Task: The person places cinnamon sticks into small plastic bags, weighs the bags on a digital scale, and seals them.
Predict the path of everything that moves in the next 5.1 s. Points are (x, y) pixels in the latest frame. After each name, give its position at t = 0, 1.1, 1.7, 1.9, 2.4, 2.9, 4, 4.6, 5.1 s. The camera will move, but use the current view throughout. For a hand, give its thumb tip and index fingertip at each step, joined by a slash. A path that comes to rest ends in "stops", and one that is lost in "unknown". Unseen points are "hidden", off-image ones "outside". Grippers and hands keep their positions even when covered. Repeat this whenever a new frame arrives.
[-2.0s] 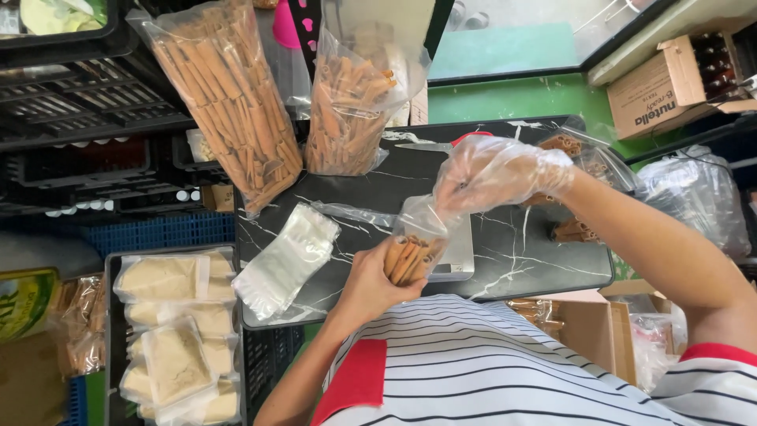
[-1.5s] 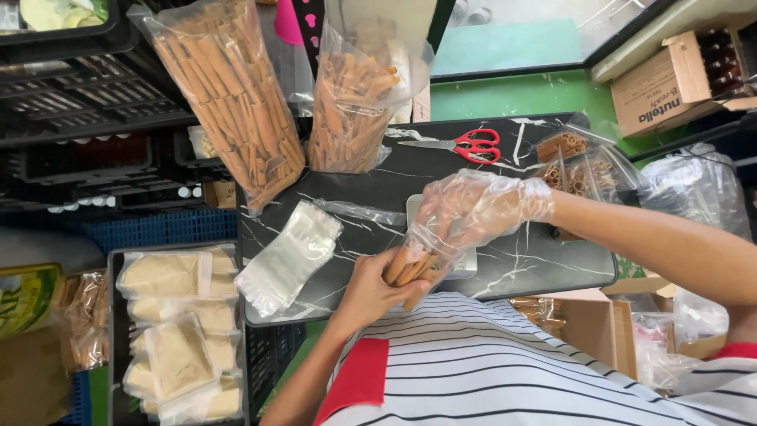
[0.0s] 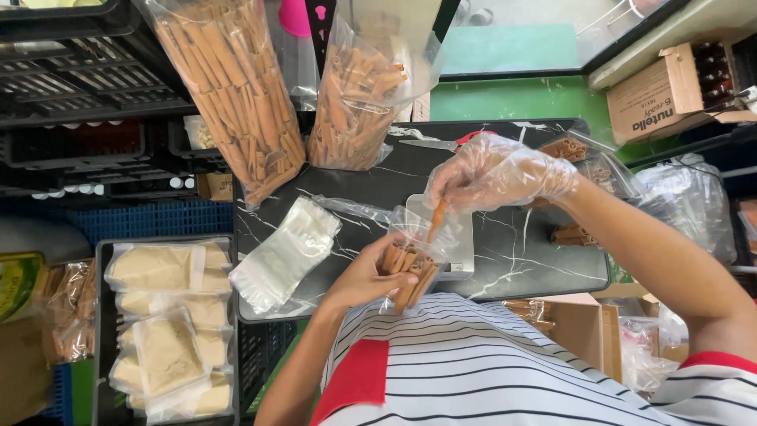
small clear bag of cinnamon sticks: (412, 263) (430, 268) (428, 269) (427, 268) (432, 272) (440, 270) (375, 234) (373, 257) (444, 228)
single cinnamon stick: (436, 218) (438, 219) (434, 222) (434, 220) (445, 252) (455, 261) hidden hidden hidden
left hand: (418, 286)/(416, 247) (431, 265)/(440, 245) (436, 265)/(440, 253) (432, 262)/(435, 252) (425, 265)/(427, 265) (458, 289)/(449, 264) (395, 245)/(368, 215) (374, 268)/(365, 236) (434, 242)/(433, 215)
right hand: (445, 203)/(428, 205) (454, 201)/(448, 195) (442, 211)/(422, 205) (447, 209)/(426, 202) (447, 234)/(452, 231) (458, 247)/(468, 236) (412, 231)/(396, 188) (381, 267)/(371, 238) (449, 249)/(447, 220)

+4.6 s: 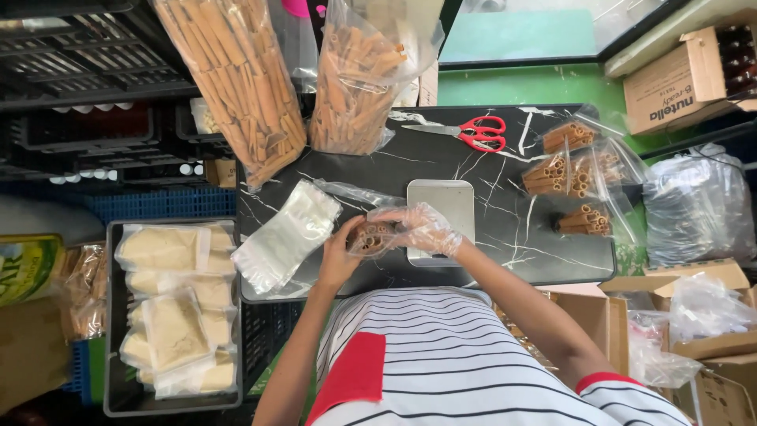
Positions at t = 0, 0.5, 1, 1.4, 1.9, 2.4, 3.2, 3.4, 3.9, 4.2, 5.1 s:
small clear bag of cinnamon sticks: (371, 238) (442, 210) (457, 219) (457, 219) (457, 219) (457, 219) (445, 214) (442, 210) (444, 216) stops
single cinnamon stick: hidden hidden hidden hidden hidden hidden (467, 199) (485, 179) (404, 13) hidden hidden
left hand: (373, 250)/(364, 218) (433, 225)/(433, 198) (418, 246)/(410, 209) (397, 258)/(392, 236) (388, 256)/(386, 240) (427, 252)/(414, 205) (448, 227)/(446, 211) (443, 223)/(442, 204) (443, 235)/(438, 207) (429, 241)/(413, 197) (429, 243)/(416, 195)
right hand: (378, 247)/(369, 219) (446, 230)/(445, 201) (477, 241)/(488, 211) (478, 249)/(488, 226) (476, 247)/(485, 225) (509, 219)/(502, 213) (472, 222)/(475, 212) (482, 199)/(485, 197) (430, 10)/(440, 7) (403, 24)/(396, 24) (496, 243)/(505, 223)

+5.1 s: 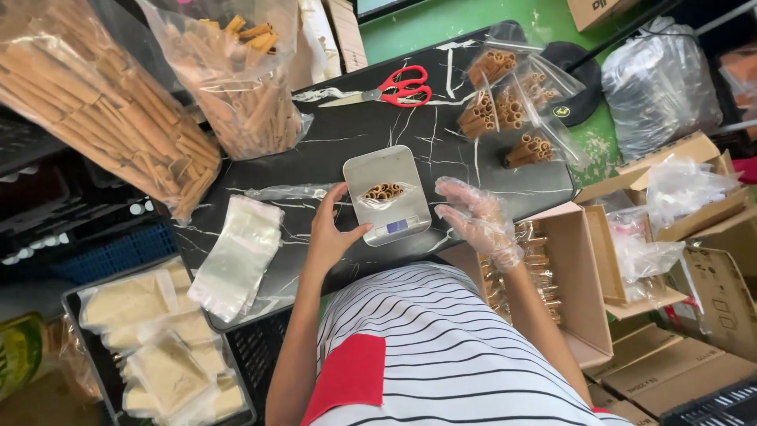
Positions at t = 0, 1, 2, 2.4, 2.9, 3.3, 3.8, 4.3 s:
small clear bag of cinnamon sticks: (383, 194) (391, 206) (393, 206) (382, 203) (360, 196) (468, 176) (483, 184) (483, 184)
small clear plastic bag: hidden hidden hidden hidden hidden (240, 260) (258, 238) (258, 238)
left hand: (372, 227)/(344, 183) (359, 167)/(372, 171) (379, 183)/(385, 185) (375, 195)/(368, 195) (369, 193)/(363, 193) (296, 224)/(253, 191) (278, 253)/(244, 234) (278, 262)/(245, 231)
right hand: (434, 210)/(438, 186) (404, 159)/(397, 168) (401, 189)/(404, 189) (381, 196)/(383, 206) (410, 214)/(414, 182) (484, 178)/(480, 177) (502, 175)/(518, 137) (496, 160)/(509, 122)

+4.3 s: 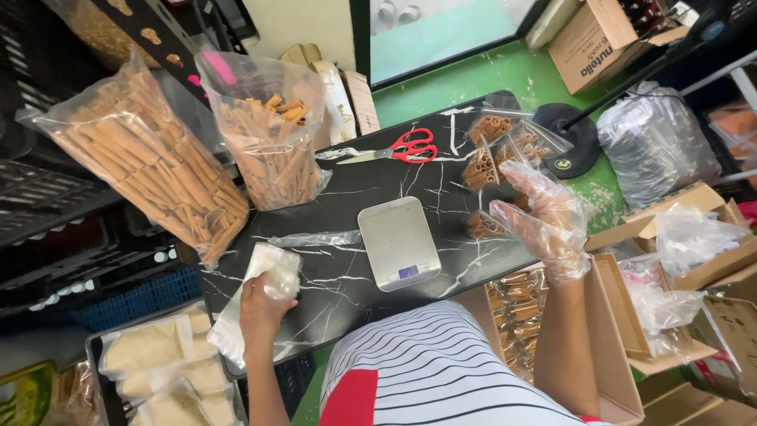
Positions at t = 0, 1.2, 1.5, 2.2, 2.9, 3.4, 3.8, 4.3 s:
small clear plastic bag: (277, 279) (379, 276) (419, 229) (396, 275) (364, 280) (341, 254) (326, 243) (342, 226)
left hand: (294, 303)/(264, 273) (367, 271)/(363, 267) (348, 281)/(349, 278) (377, 287)/(382, 280) (414, 300)/(408, 300) (391, 273)/(389, 278) (380, 257)/(366, 269) (389, 264)/(388, 270)
right hand: (496, 204)/(504, 171) (377, 264)/(373, 262) (436, 204)/(428, 211) (407, 237)/(413, 191) (403, 312)/(368, 271) (387, 272)/(369, 262) (387, 246)/(379, 230) (398, 262)/(372, 252)

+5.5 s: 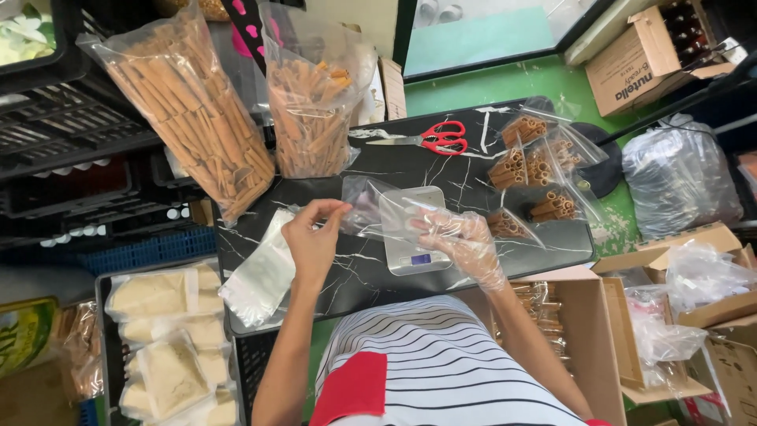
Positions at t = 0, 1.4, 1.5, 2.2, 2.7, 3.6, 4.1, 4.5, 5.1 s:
small clear plastic bag: (381, 209) (380, 218) (381, 225) (359, 240) (311, 277) (322, 270) (320, 270) (315, 259) (301, 255)
handful of cinnamon sticks: hidden hidden hidden hidden hidden hidden (331, 66) (331, 50) (317, 29)
left hand: (351, 206)/(345, 206) (348, 221)/(345, 217) (346, 229)/(343, 225) (377, 254)/(356, 219) (333, 286)/(290, 265) (343, 278)/(302, 254) (339, 280)/(301, 256) (336, 268)/(298, 239) (324, 261)/(284, 236)
right hand: (418, 243)/(415, 217) (416, 249)/(412, 222) (420, 252)/(414, 225) (366, 235)/(357, 232) (293, 105)/(281, 77) (306, 100)/(321, 101) (329, 76)/(329, 77) (347, 78)/(351, 63) (342, 72)/(326, 51)

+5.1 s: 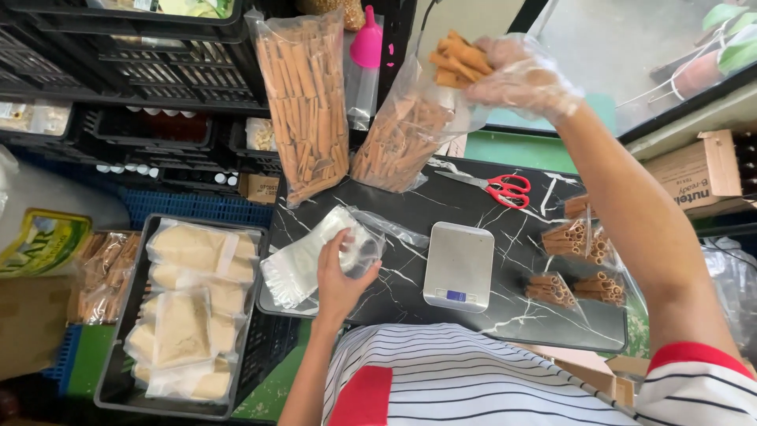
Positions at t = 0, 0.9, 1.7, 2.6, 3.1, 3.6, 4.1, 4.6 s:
small clear plastic bag: (360, 251) (398, 214) (397, 220) (400, 224) (402, 224) (402, 228) (411, 236) (420, 254)
handful of cinnamon sticks: (461, 60) (448, 194) (430, 193) (420, 201) (419, 205) (411, 215) (420, 229) (422, 249)
left hand: (378, 264)/(351, 229) (411, 245)/(403, 184) (405, 248)/(400, 191) (425, 242)/(409, 185) (424, 246)/(411, 191) (427, 241)/(406, 193) (431, 259)/(416, 213) (445, 271)/(420, 233)
right hand: (470, 102)/(458, 80) (484, 188)/(456, 170) (455, 168)/(461, 164) (429, 168)/(439, 167) (435, 176)/(440, 173) (429, 190)/(430, 188) (434, 208)/(435, 202) (430, 232)/(424, 222)

